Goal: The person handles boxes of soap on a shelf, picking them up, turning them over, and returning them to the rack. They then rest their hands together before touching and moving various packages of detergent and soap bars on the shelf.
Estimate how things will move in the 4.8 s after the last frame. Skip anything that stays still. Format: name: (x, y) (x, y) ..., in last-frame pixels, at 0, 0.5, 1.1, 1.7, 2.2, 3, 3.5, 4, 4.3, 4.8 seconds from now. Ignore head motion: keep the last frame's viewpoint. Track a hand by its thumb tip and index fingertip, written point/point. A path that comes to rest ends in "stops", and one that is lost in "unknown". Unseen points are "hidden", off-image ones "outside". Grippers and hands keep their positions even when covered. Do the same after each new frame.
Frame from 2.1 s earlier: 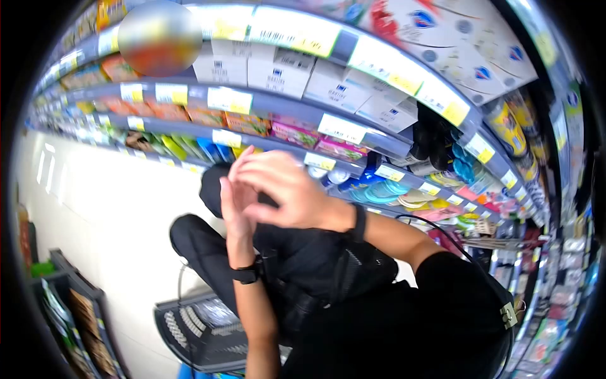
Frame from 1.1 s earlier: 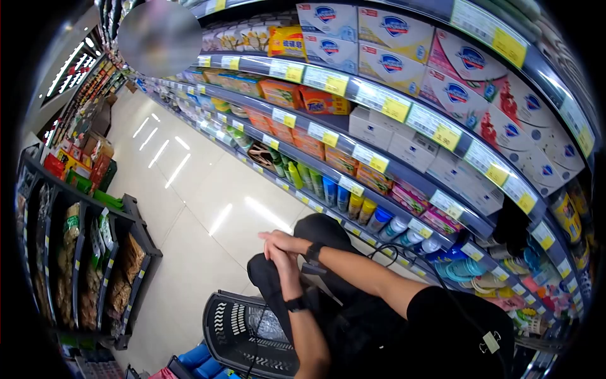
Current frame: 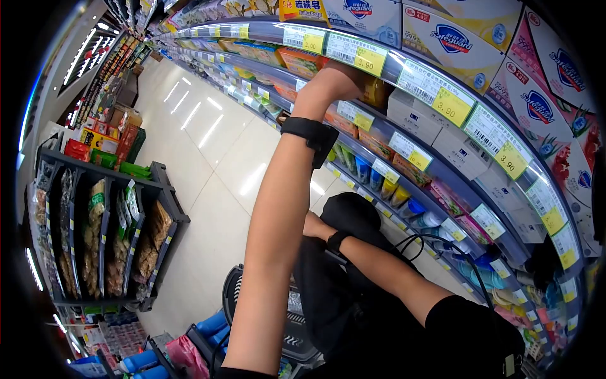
left hand: (359, 80)/(369, 70) (339, 108)/(347, 73) (298, 209)/(299, 207) (301, 200)/(311, 200) (307, 196)/(323, 193) (304, 198)/(321, 196) (303, 202)/(317, 199) (306, 199)/(320, 196) (304, 199)/(321, 196) (308, 198)/(321, 188)
right hand: (286, 223)/(289, 223) (284, 228)/(286, 223) (291, 208)/(285, 219) (290, 210)/(290, 219) (299, 198)/(297, 206) (297, 199)/(298, 209) (294, 202)/(294, 211) (299, 201)/(298, 211) (299, 199)/(301, 209) (303, 198)/(299, 201)

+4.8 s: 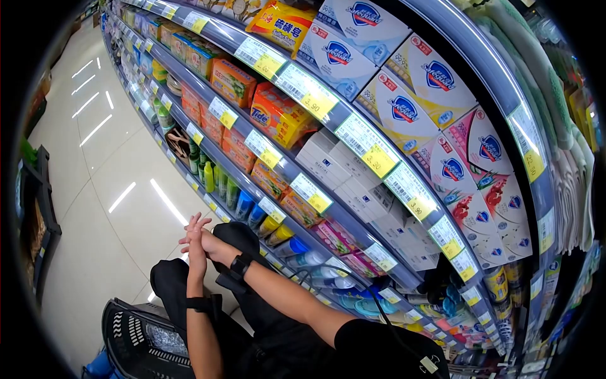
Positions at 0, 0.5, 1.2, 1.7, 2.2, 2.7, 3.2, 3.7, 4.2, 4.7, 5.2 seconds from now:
left hand: (195, 229)/(208, 220) (195, 230)/(198, 215) (195, 232)/(202, 219) (193, 242)/(202, 233) (195, 241)/(189, 217) (319, 256)/(316, 234) (326, 248)/(312, 225) (324, 252)/(315, 226) (321, 258)/(312, 229) (321, 255)/(315, 228) (321, 254)/(313, 221)
right hand: (187, 229)/(181, 231) (189, 226)/(183, 221) (180, 235)/(182, 224) (174, 246)/(177, 253) (192, 256)/(192, 245) (335, 269)/(345, 250) (342, 257)/(350, 249) (330, 281)/(333, 264) (339, 275)/(348, 254) (346, 266)/(363, 244) (346, 264)/(357, 264)

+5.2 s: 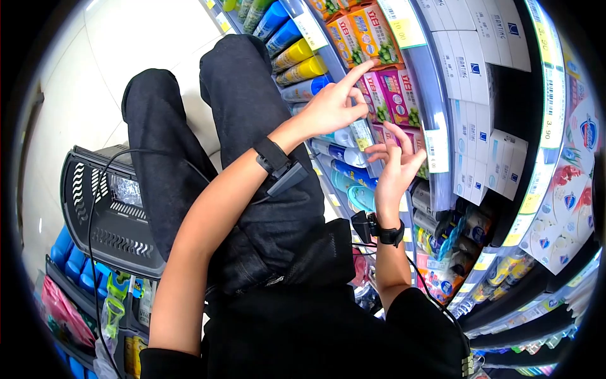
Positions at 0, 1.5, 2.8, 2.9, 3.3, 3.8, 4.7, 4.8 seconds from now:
left hand: (362, 108)/(370, 61) (360, 110)/(359, 61) (357, 108)/(357, 62) (358, 107)/(356, 62) (343, 34)/outside (353, 16)/outside (351, 9)/outside (356, 9)/outside
right hand: (392, 137)/(403, 144) (376, 55)/(366, 72) (393, 48)/(374, 70) (393, 48)/(374, 68) (390, 46)/(378, 61) (392, 44)/(375, 67) (392, 46)/(382, 73) (393, 47)/(384, 75)

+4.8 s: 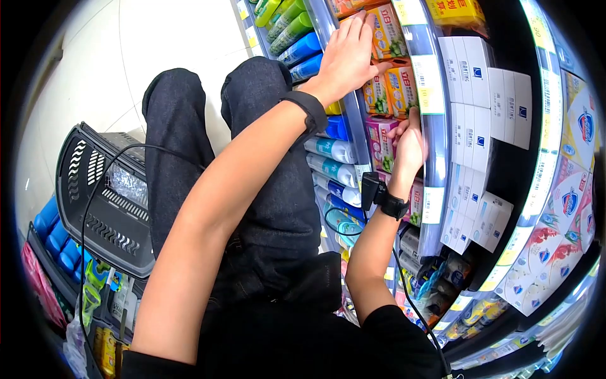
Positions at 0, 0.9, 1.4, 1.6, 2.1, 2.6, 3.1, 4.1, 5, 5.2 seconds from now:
left hand: (389, 64)/(371, 15) (378, 56)/(365, 13) (380, 63)/(363, 19) (379, 63)/(361, 24) (380, 63)/(362, 29) (376, 96)/(370, 69) (379, 113)/(373, 74) (375, 116)/(371, 113) (371, 99)/(367, 70) (371, 95)/(368, 68)
right hand: (413, 106)/(400, 131) (411, 110)/(404, 124) (410, 105)/(404, 109) (410, 104)/(405, 108) (411, 105)/(407, 109) (412, 108)/(403, 120) (407, 107)/(404, 125) (405, 111)/(404, 107) (404, 110)/(399, 113) (404, 108)/(397, 114)

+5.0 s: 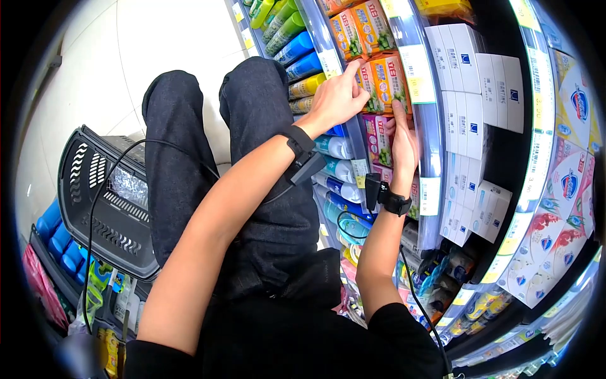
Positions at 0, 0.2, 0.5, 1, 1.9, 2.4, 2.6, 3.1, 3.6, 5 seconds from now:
left hand: (363, 93)/(359, 65) (364, 89)/(359, 63) (364, 87)/(358, 64) (351, 82)/(345, 67) (365, 101)/(364, 97) (370, 123)/(370, 119) (368, 122)/(374, 112) (365, 122)/(370, 115) stops
right hand: (397, 102)/(392, 106) (396, 101)/(391, 107) (397, 100)/(390, 107) (408, 136)/(423, 136) (392, 130)/(411, 135) (398, 137)/(413, 138) (403, 142)/(414, 142) (403, 146)/(400, 143) (411, 156)/(415, 152) (390, 167)/(393, 167)

